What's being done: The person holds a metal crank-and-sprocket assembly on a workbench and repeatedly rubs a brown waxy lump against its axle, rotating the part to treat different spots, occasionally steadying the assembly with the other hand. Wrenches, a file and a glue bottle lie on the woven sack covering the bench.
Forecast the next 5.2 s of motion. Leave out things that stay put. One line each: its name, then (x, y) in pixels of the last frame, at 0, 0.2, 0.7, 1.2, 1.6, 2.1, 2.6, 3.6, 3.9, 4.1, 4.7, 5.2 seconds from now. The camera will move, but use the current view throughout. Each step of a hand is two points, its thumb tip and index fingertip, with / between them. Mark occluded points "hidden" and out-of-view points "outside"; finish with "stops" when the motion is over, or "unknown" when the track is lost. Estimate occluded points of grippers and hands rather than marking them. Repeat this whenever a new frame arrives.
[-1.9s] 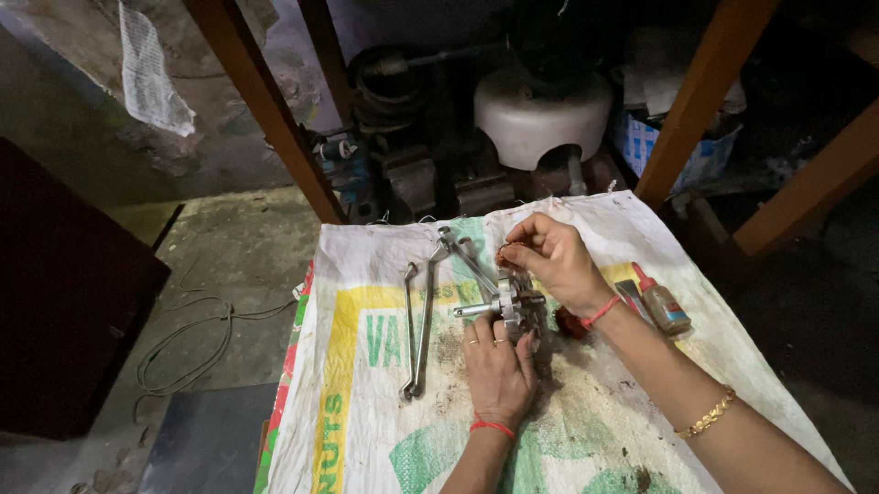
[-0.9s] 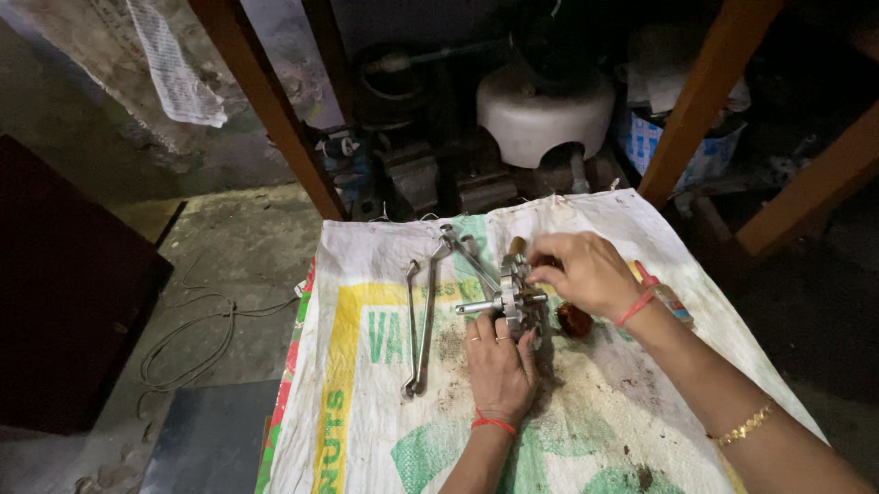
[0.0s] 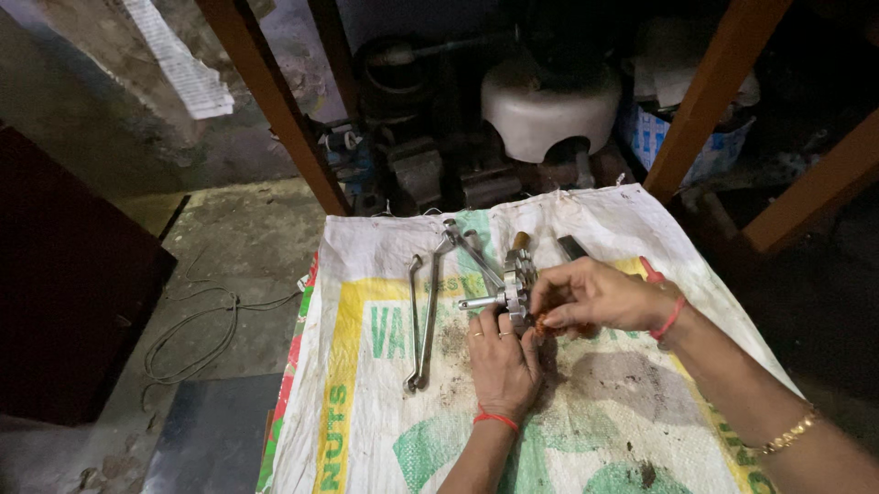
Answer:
small copper-brown lump: (543, 322) (535, 325) (505, 317) (543, 233) (570, 307) (503, 300) (522, 252) (554, 321) (538, 316) (527, 313) (526, 237) (569, 296)
right hand: (548, 322)/(534, 314) (537, 320)/(507, 305) (525, 323)/(504, 311) (544, 241)/(538, 229) (579, 315)/(566, 308) (505, 305)/(496, 295) (520, 258)/(523, 246) (569, 328)/(555, 321) (539, 319)/(523, 313) (534, 315)/(521, 304) (521, 240)/(515, 231) (576, 312)/(568, 297)

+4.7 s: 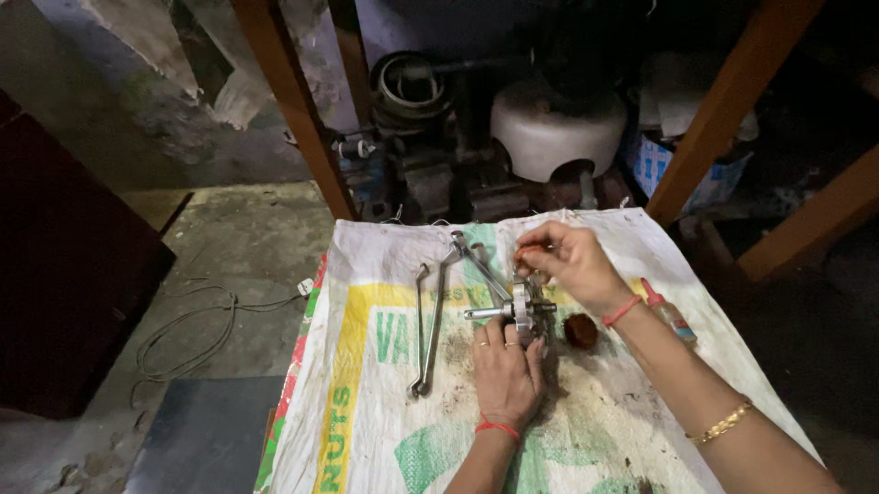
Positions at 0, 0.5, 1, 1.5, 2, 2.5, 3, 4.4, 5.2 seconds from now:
small copper-brown lump: (529, 254) (568, 314) (506, 315) (553, 246) (554, 330) (523, 319) (526, 246) (530, 325) (494, 305)
right hand: (524, 256)/(519, 247) (574, 330)/(568, 315) (512, 318)/(498, 304) (553, 247)/(548, 237) (557, 341)/(547, 328) (525, 322)/(514, 316) (524, 251)/(518, 238) (538, 335)/(501, 304) (499, 320)/(498, 312)

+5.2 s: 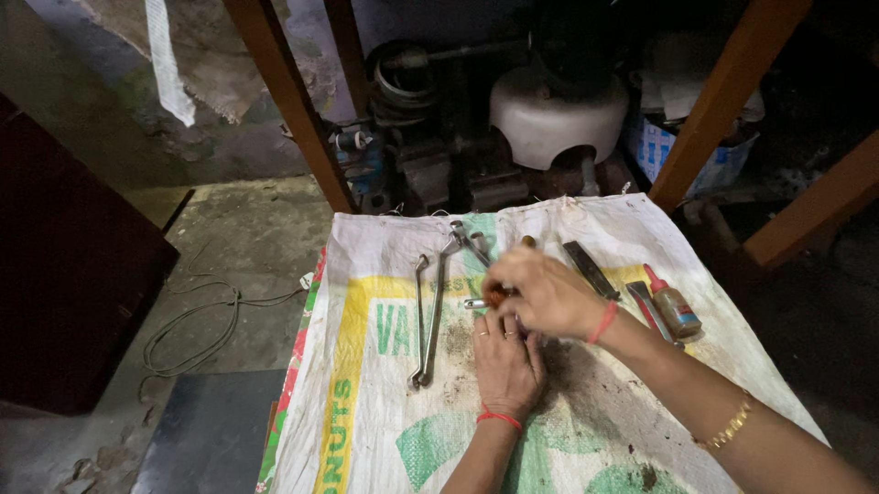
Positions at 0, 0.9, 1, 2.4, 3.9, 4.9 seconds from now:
small copper-brown lump: (496, 295) (542, 242) (560, 232) (539, 300) (547, 308) (531, 293)
right hand: (501, 309)/(500, 302) (545, 257)/(542, 237) (552, 244)/(554, 219) (542, 306)/(529, 290) (551, 314)/(545, 301) (538, 306)/(522, 285)

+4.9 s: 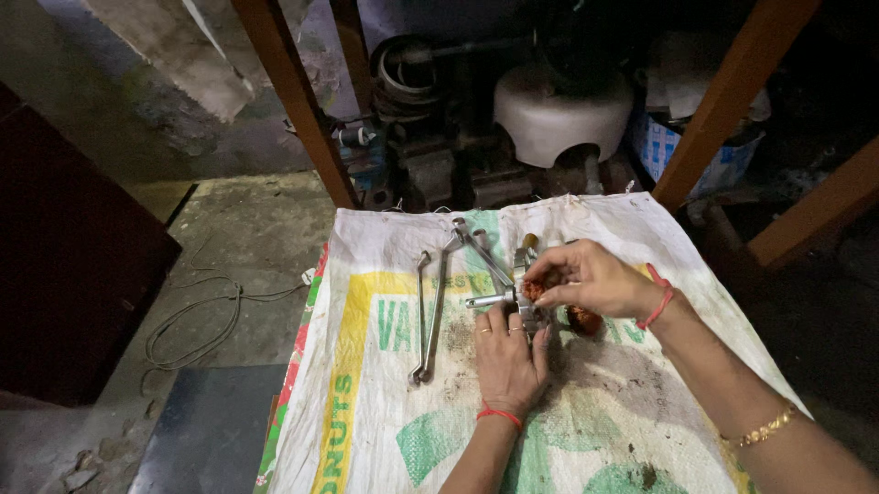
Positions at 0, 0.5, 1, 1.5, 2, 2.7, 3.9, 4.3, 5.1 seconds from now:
small copper-brown lump: (533, 291) (525, 291) (506, 311) (536, 252) (570, 294) (564, 312) (507, 312) (534, 235) (552, 323)
right hand: (540, 305)/(524, 283) (526, 303)/(521, 281) (505, 324)/(499, 304) (531, 269)/(529, 243) (575, 304)/(564, 289) (562, 320)/(561, 312) (519, 318)/(508, 304) (532, 243)/(530, 232) (552, 324)/(533, 307)

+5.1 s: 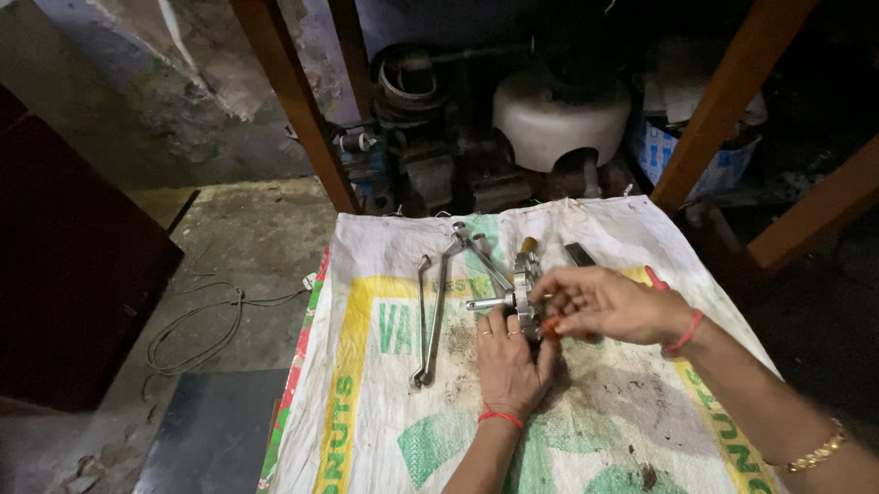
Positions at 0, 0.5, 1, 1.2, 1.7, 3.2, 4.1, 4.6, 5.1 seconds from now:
toothed metal wheel with axle: (526, 298) (527, 305) (529, 297) (529, 297) (527, 301) (528, 301) (526, 301) (519, 304) (509, 319)
small copper-brown lump: (552, 327) (492, 295) (566, 268) (567, 318) (519, 306) (526, 297) (546, 271) (534, 280) (513, 283)
left hand: (549, 335)/(518, 314) (548, 339)/(519, 316) (549, 334)/(521, 316) (549, 333)/(520, 318) (547, 341)/(518, 313) (548, 339)/(519, 317) (548, 336)/(517, 319) (514, 316)/(482, 289) (516, 291)/(508, 279)
right hand: (553, 328)/(533, 310) (502, 304)/(494, 295) (566, 276)/(563, 272) (572, 326)/(563, 312) (526, 315)/(515, 298) (534, 301)/(522, 296) (558, 265)/(545, 255) (541, 284)/(534, 265) (514, 295)/(521, 273)

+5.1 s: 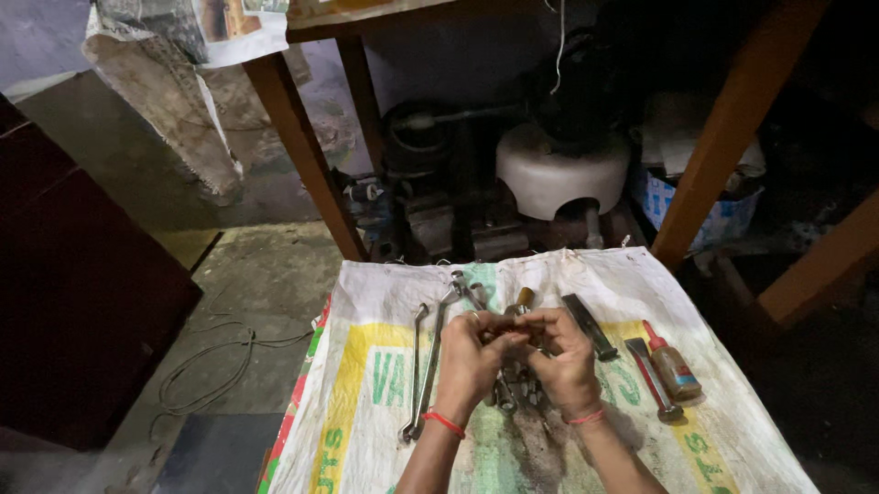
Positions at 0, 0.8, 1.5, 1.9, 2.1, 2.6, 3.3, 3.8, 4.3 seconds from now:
toothed metal wheel with axle: (512, 368) (516, 340) (513, 356) stops
small copper-brown lump: (516, 331) (526, 364) (483, 295) (482, 311) (481, 318) (480, 335) (500, 314) (471, 343) (476, 346)
left hand: (518, 339)/(511, 326) (538, 361)/(543, 357) (487, 298)/(480, 283) (480, 308)/(479, 291) (466, 336)/(467, 338) (470, 324)/(480, 305) (513, 318)/(511, 299) (489, 333)/(481, 314) (497, 344)/(486, 325)
right hand: (516, 343)/(524, 320) (530, 339)/(533, 333) (538, 334)/(537, 331) stops

